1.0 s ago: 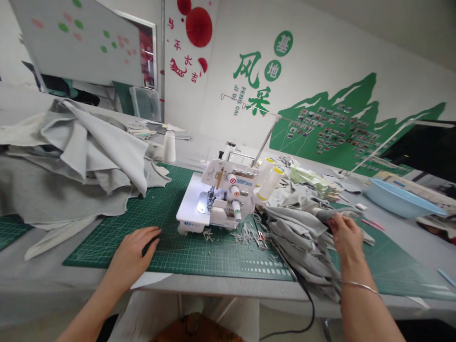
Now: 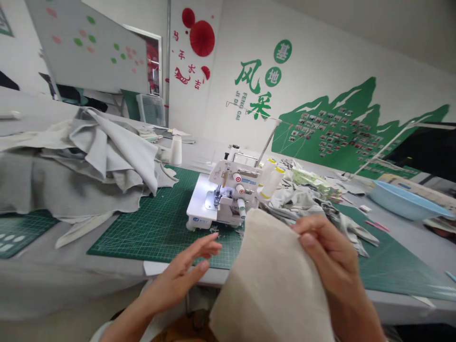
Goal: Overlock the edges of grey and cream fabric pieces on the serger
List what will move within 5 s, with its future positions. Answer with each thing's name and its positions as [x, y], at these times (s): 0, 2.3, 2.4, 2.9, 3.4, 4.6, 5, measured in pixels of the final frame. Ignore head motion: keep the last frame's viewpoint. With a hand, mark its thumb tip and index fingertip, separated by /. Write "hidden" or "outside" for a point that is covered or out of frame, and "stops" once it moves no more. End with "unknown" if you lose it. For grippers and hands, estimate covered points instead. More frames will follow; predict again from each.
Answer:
cream fabric piece: [274, 285] [228, 293] [229, 295] [227, 273] [168, 242] stops
right hand: [304, 231]/[296, 235] [268, 267]/[261, 258] [259, 274]/[252, 263] [258, 260]/[238, 258] [226, 232]/[221, 225] [214, 217]/[212, 208] [214, 219]/[211, 212]

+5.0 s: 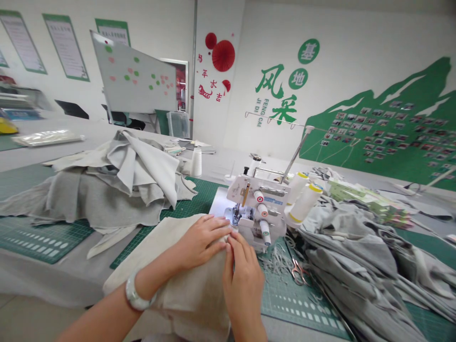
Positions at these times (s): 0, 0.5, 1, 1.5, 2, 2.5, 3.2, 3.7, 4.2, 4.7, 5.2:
cream fabric piece: [178, 271] [178, 275] [176, 273] [176, 274] [176, 278] [176, 279] [177, 281] [177, 279] [177, 273] stops
left hand: [225, 244]/[237, 231] [227, 240]/[235, 229] [228, 238]/[235, 230] [229, 240]/[234, 229] [231, 241]/[235, 230] [230, 239]/[235, 229] [227, 229]/[233, 221] [226, 231]/[234, 224] [226, 241]/[234, 230] [220, 233]/[232, 226] [219, 228]/[232, 223]
right hand: [231, 247]/[227, 236] [228, 251]/[222, 242] [229, 251]/[222, 243] [228, 255]/[224, 242] [229, 255]/[225, 240] [227, 257]/[226, 239] [228, 258]/[224, 239] [228, 259]/[224, 237] [229, 262]/[225, 234] [233, 269]/[229, 243] [226, 271]/[221, 251]

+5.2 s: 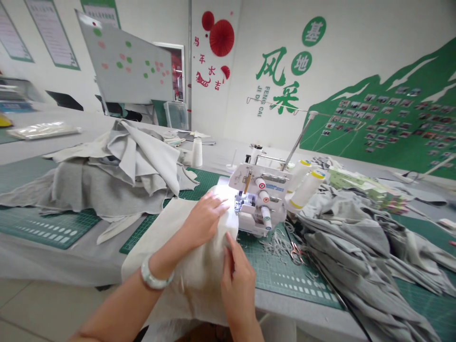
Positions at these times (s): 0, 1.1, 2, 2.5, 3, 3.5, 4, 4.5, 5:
cream fabric piece: [185, 253] [183, 248] [184, 245] [185, 239] [186, 239] [187, 236] [189, 234] [192, 229] [193, 225]
left hand: [222, 213]/[234, 209] [229, 221]/[237, 217] [232, 224]/[240, 221] [230, 217]/[238, 213] [227, 222]/[235, 218] [226, 215]/[233, 212] [227, 223]/[235, 216] [224, 213]/[233, 209] [228, 222]/[235, 222]
right hand: [230, 252]/[225, 233] [223, 252]/[220, 231] [221, 250]/[217, 230] [222, 251]/[219, 230] [221, 250]/[219, 229] [221, 249]/[218, 228] [220, 248]/[217, 229] [221, 246]/[222, 226] [221, 244]/[222, 225]

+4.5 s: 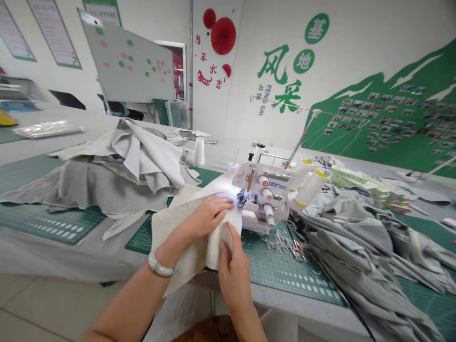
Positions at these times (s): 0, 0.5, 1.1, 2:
cream fabric piece: [196, 226] [198, 223] [199, 217] [201, 212]
left hand: [227, 211]/[237, 207] [232, 220]/[239, 220] [231, 210]/[237, 212] [227, 212]/[234, 211]

